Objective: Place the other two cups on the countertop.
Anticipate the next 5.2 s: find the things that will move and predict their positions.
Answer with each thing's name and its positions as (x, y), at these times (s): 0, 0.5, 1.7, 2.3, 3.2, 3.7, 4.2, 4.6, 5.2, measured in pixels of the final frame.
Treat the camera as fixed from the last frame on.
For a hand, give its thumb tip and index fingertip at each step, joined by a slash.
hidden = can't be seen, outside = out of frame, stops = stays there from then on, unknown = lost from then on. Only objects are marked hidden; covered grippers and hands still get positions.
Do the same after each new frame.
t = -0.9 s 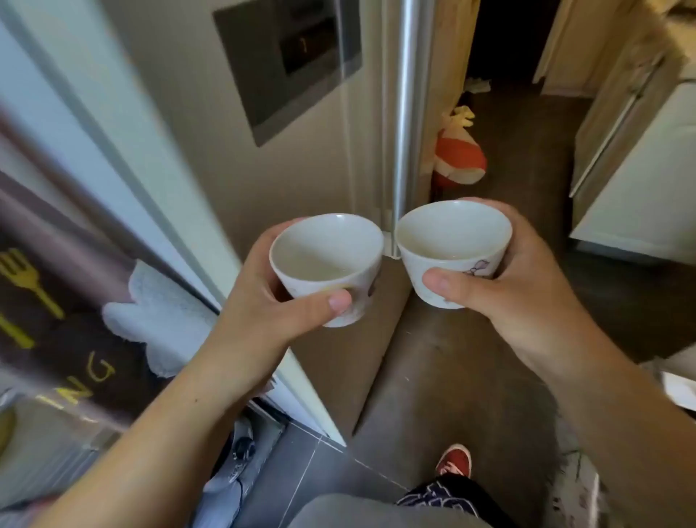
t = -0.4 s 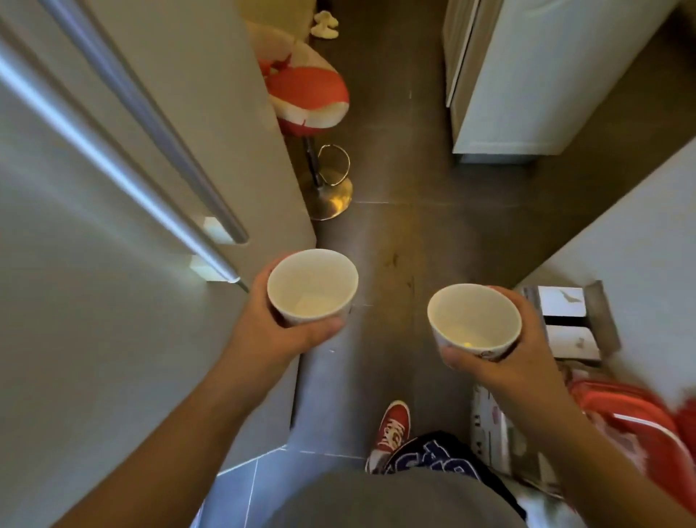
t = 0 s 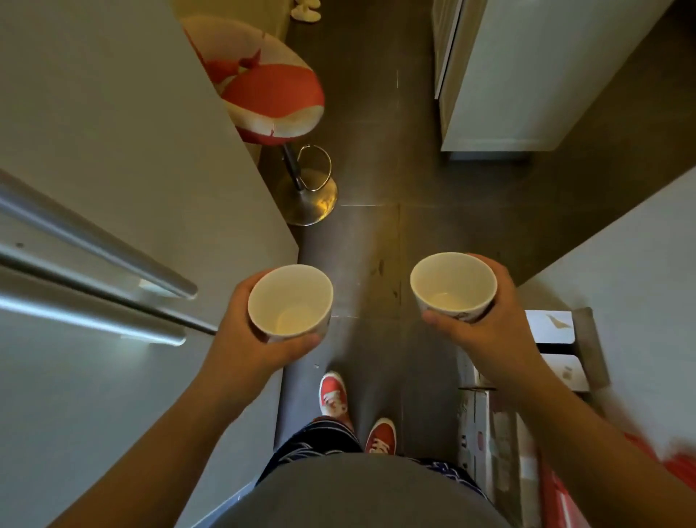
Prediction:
white ceramic cup: (291, 304) (338, 152) outside outside outside outside outside outside outside
white ceramic cup: (454, 287) (464, 128) (621, 4) outside outside outside outside outside outside
left hand: (319, 338)/(281, 270) (360, 160)/(332, 123) outside outside outside outside outside outside outside
right hand: (426, 313)/(465, 255) (440, 143)/(477, 112) (591, 12)/outside outside outside outside outside outside outside

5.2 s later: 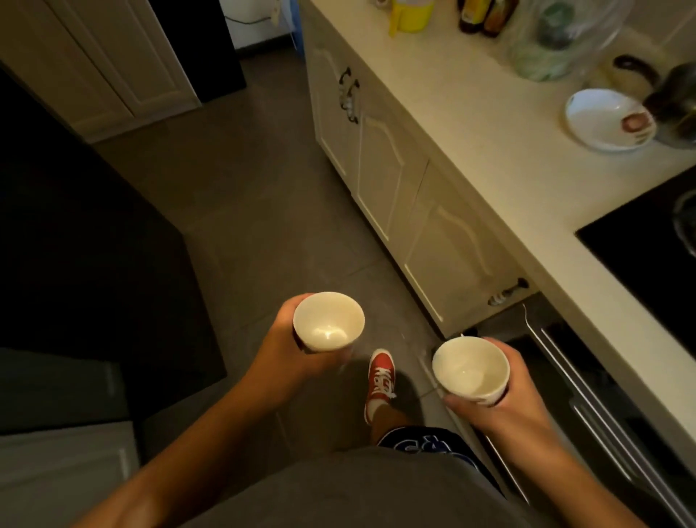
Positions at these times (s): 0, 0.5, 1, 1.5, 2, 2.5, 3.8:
white ceramic cup: (328, 322) (296, 209) (242, 107) (308, 31) outside outside (352, 4)
white ceramic cup: (471, 371) (390, 178) (331, 82) (380, 29) outside outside (368, 15)
left hand: (350, 353)/(323, 294) (319, 214)/(287, 180) (254, 110)/(234, 79) (314, 29)/(306, 9) outside outside outside
right hand: (440, 410)/(476, 346) (376, 201)/(389, 165) (317, 109)/(331, 64) (359, 43)/(384, 21) outside outside (348, 17)/(382, 12)

